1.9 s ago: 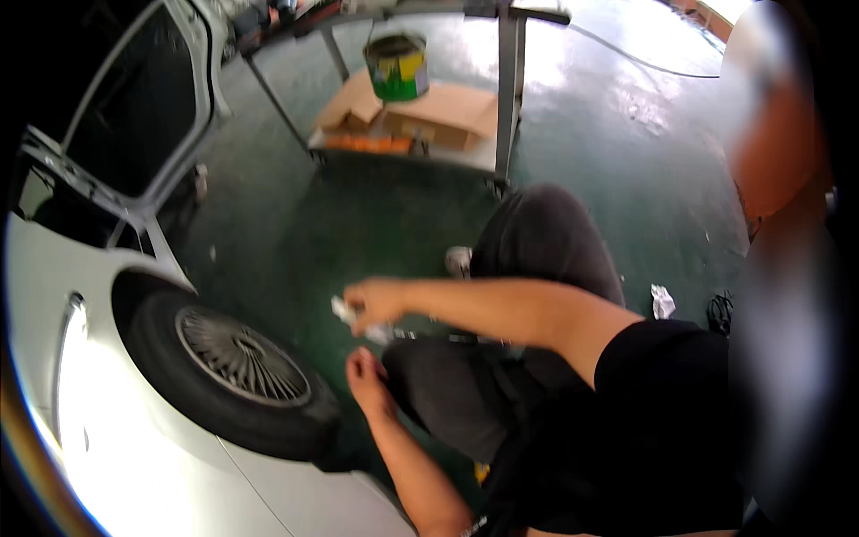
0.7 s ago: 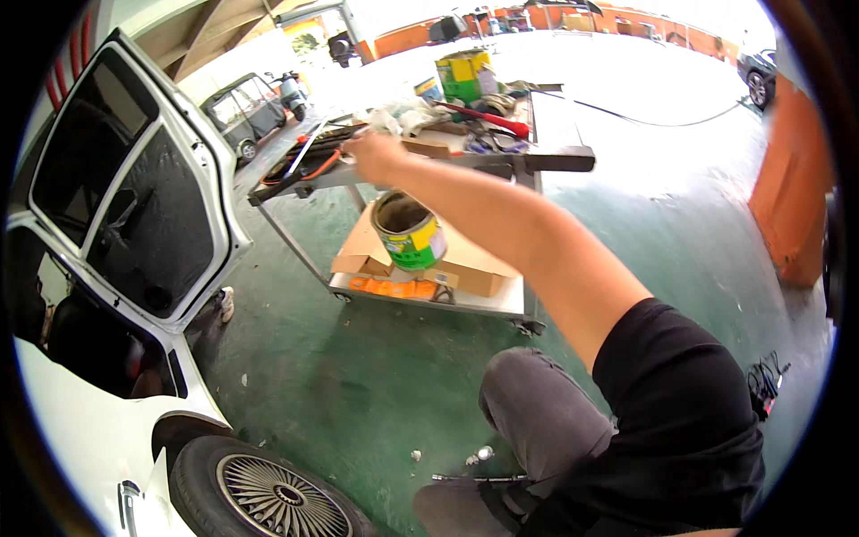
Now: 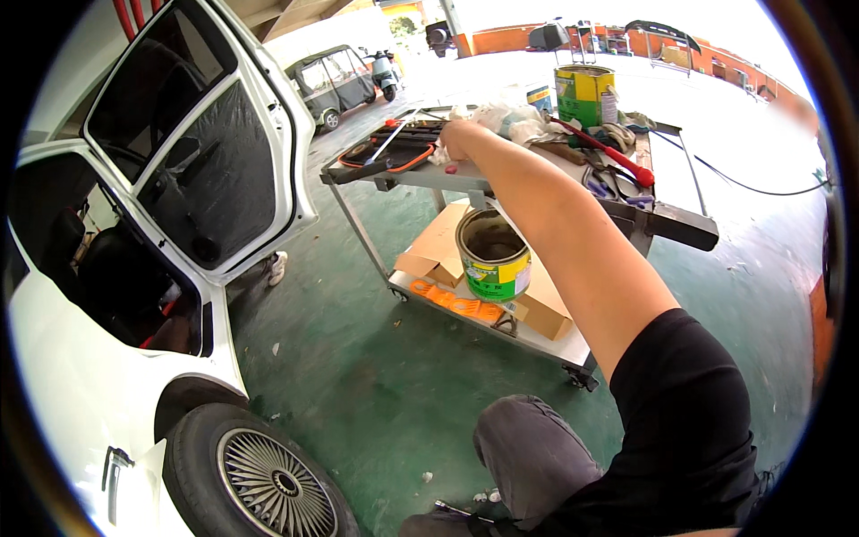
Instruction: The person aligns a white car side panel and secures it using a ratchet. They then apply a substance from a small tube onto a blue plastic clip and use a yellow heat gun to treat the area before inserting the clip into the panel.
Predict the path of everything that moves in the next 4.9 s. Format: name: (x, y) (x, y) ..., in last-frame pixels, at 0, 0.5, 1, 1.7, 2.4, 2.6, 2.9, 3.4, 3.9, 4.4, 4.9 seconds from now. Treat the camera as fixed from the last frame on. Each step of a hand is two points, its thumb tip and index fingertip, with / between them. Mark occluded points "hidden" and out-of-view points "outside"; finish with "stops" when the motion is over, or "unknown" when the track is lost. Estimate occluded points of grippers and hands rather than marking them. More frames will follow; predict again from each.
white cloth: (463, 118) (451, 84) (438, 99) outside outside outside hidden hidden hidden hidden hidden
left hand: outside outside outside (325, 533)/(322, 521) (422, 527)/(430, 522) (425, 533)/(437, 532) (426, 523)/(441, 523) (426, 518)/(439, 517) (430, 519)/(438, 518) (435, 520)/(438, 515) (429, 527)/(442, 527)
right hand: (459, 153)/(456, 147) (449, 51)/(456, 42) (449, 57)/(451, 42) outside/(330, 519) outside outside outside/(187, 531) outside outside outside outside

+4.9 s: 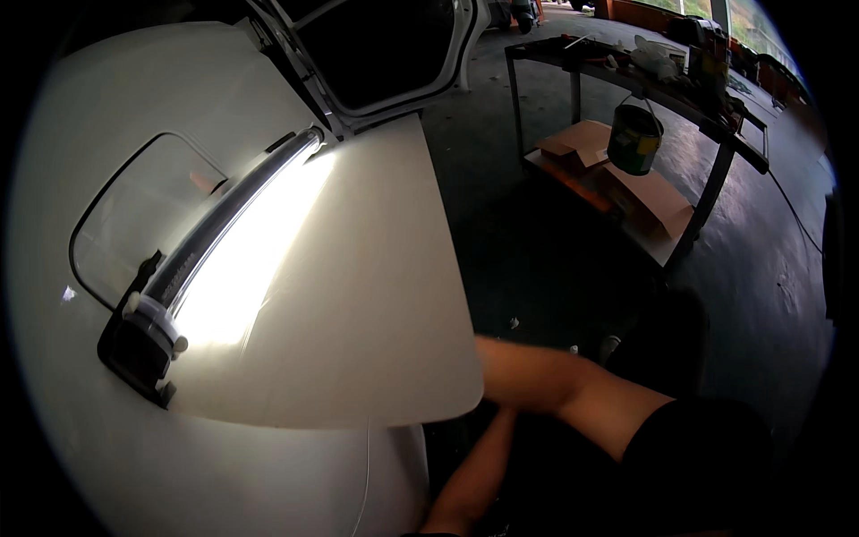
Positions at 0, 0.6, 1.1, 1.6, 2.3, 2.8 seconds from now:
white cloth: hidden (530, 224) (648, 133) (689, 98) (720, 112) hidden
blue plastic pull tab: hidden hidden hidden hidden (494, 373) (435, 491)
left hand: (521, 347)/(528, 356) (510, 364)/(517, 376) (483, 416)/(486, 416) (490, 455)/(489, 447) (503, 376)/(484, 364) (437, 499)/(422, 481)
right hand: (340, 288)/(331, 262) (552, 244)/(535, 226) (703, 83)/(701, 72) (694, 112)/(692, 104) (703, 155)/(697, 142) (548, 381)/(538, 379)

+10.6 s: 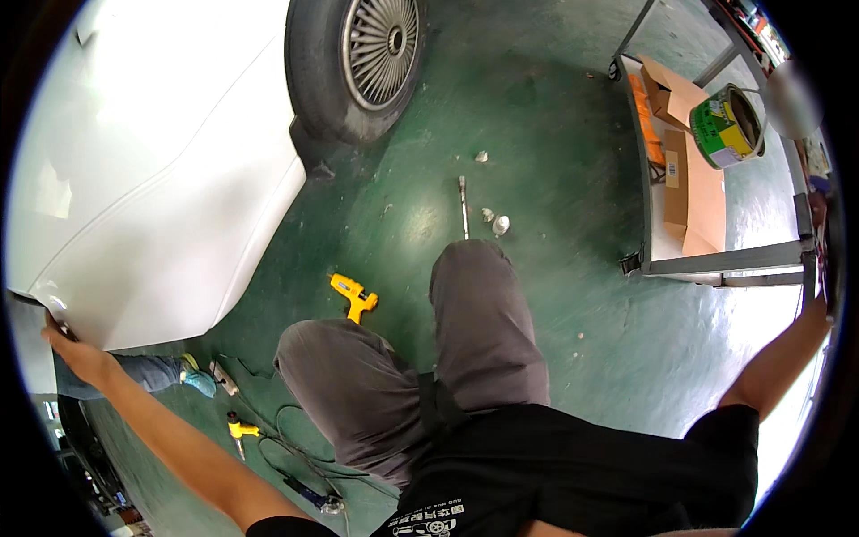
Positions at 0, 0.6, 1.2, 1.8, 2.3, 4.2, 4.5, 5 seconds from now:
blue plastic pull tab: hidden (442, 247) (420, 235) (409, 178) (430, 160) (399, 150) stops
yellow hot glue gun: (354, 294) (354, 294) (323, 259) (308, 195) (298, 157) (317, 165) stops
left hand: (52, 329)/(52, 312) (367, 320)/(357, 313) (331, 277)/(324, 263) (304, 238)/(314, 203) (288, 208)/(315, 168) (313, 203)/(325, 186) stops
right hand: (803, 199)/(803, 185) (444, 253)/(448, 245) (421, 238)/(425, 234) (410, 183)/(417, 178) (441, 170)/(447, 155) (402, 161)/(407, 151) stops

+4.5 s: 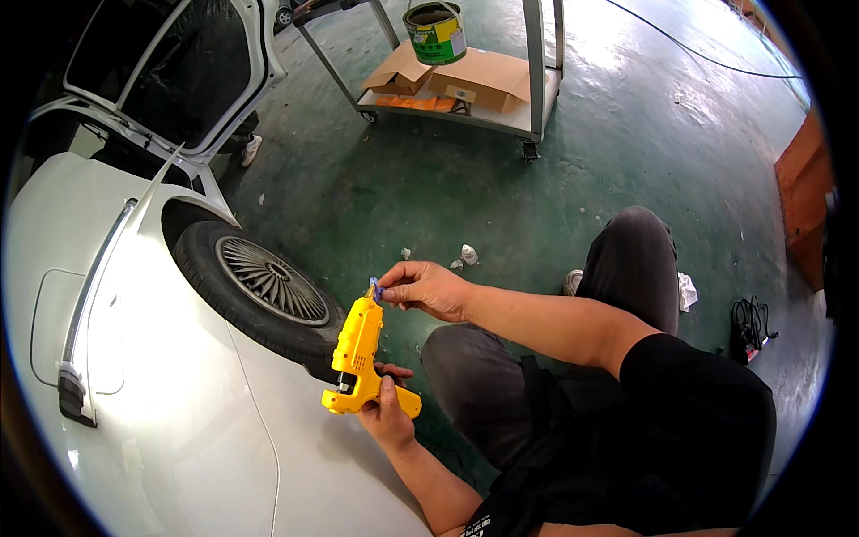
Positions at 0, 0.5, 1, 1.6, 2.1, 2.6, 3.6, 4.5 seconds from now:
blue plastic pull tab: (377, 290) (377, 289) (376, 287) (376, 279) (376, 276) (376, 275) (377, 270) (362, 216)
yellow hot glue gun: (358, 358) (357, 358) (358, 358) (359, 358) (359, 358) (358, 359) (359, 359) (382, 331)
left hand: (388, 379)/(378, 364) (387, 379)/(377, 366) (386, 377)/(376, 367) (386, 378)/(377, 369) (386, 378)/(375, 364) (385, 378)/(376, 367) (384, 379)/(377, 371) (398, 353)/(392, 352)
right hand: (386, 292)/(379, 286) (387, 293)/(380, 287) (385, 288)/(379, 284) (387, 284)/(380, 277) (386, 279)/(380, 273) (386, 280)/(380, 273) (387, 273)/(381, 267) (372, 222)/(362, 220)

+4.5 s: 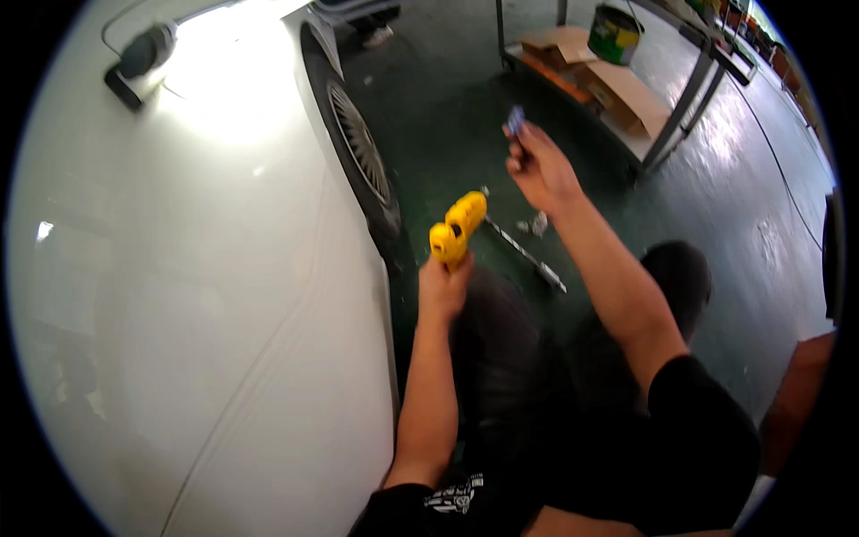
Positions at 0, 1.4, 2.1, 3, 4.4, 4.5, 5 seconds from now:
blue plastic pull tab: (515, 121) (310, 94) (309, 94) (307, 94) (303, 103) stops
yellow hot glue gun: (456, 231) (441, 255) hidden (444, 250) stops
right hand: (521, 130)/(512, 124) (315, 96)/(320, 96) (315, 93)/(319, 93) (311, 93)/(318, 90) (305, 95)/(314, 92) stops

